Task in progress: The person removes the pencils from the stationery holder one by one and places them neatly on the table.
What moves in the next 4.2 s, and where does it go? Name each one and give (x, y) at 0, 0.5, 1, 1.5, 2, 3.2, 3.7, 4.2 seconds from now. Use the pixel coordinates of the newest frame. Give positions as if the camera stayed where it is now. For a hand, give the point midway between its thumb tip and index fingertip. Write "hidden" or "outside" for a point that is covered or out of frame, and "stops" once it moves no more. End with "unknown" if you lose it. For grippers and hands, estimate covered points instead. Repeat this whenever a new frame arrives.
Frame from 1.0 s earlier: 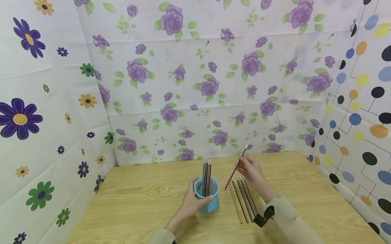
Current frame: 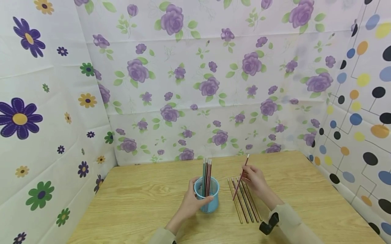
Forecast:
red and black striped pencil: (241, 178) (246, 180) (248, 184) (252, 187) (256, 190) (257, 195) stops
right hand: (239, 166) (243, 168) (244, 171) (247, 172) (248, 175) (247, 181) stops

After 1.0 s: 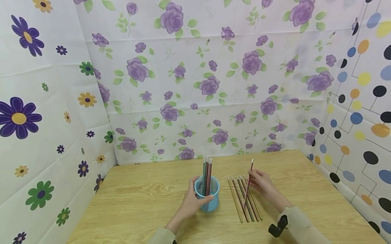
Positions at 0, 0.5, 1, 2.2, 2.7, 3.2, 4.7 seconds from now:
red and black striped pencil: (249, 183) (251, 186) (254, 189) (255, 193) (256, 194) (254, 195) (252, 195)
right hand: (245, 170) (247, 172) (248, 175) (247, 180) stops

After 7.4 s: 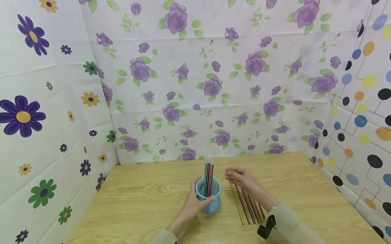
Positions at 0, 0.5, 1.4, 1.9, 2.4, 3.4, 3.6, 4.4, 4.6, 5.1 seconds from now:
red striped pencil: (211, 178) (211, 178) (211, 179) (211, 178) (213, 177) (216, 175) (216, 175) (220, 172) (221, 171) (223, 170)
right hand: (224, 169) (217, 167) (207, 171) (208, 171) (209, 169) (213, 165) (214, 164) (218, 160) (220, 159) (223, 157)

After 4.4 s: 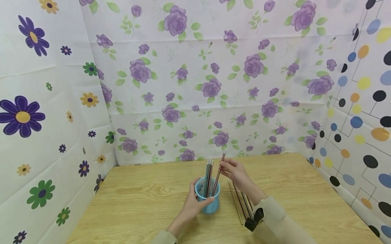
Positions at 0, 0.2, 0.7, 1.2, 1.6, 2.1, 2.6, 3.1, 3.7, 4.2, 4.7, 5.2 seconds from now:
red striped pencil: (219, 173) (220, 171) (222, 171) (225, 170) (228, 169) (232, 170) (234, 174) (237, 176) (242, 179) (247, 180) (249, 183) (251, 185)
right hand: (217, 161) (219, 160) (222, 158) (226, 157) (229, 156) (232, 156) (233, 160) (236, 163) (241, 165) (245, 167) (247, 168) (249, 171)

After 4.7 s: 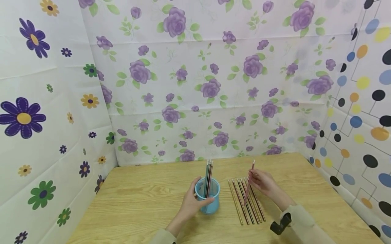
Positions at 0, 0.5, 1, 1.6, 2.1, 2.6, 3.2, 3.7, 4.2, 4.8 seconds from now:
red striped pencil: (249, 183) (252, 183) (250, 184) (254, 186) (257, 188) (261, 192) stops
right hand: (247, 169) (249, 171) (250, 172) (251, 173) (252, 174) (253, 178) (253, 180) (252, 181) stops

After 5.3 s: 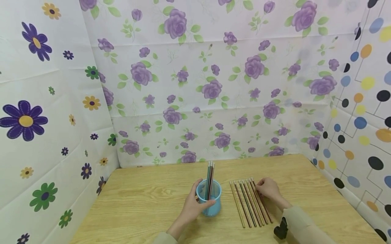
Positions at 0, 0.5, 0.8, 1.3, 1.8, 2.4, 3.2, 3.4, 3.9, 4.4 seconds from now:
right hand: (253, 185) (254, 185) (255, 180) (248, 173) (237, 167) (225, 168) (216, 170) (215, 171) (210, 173) (209, 174)

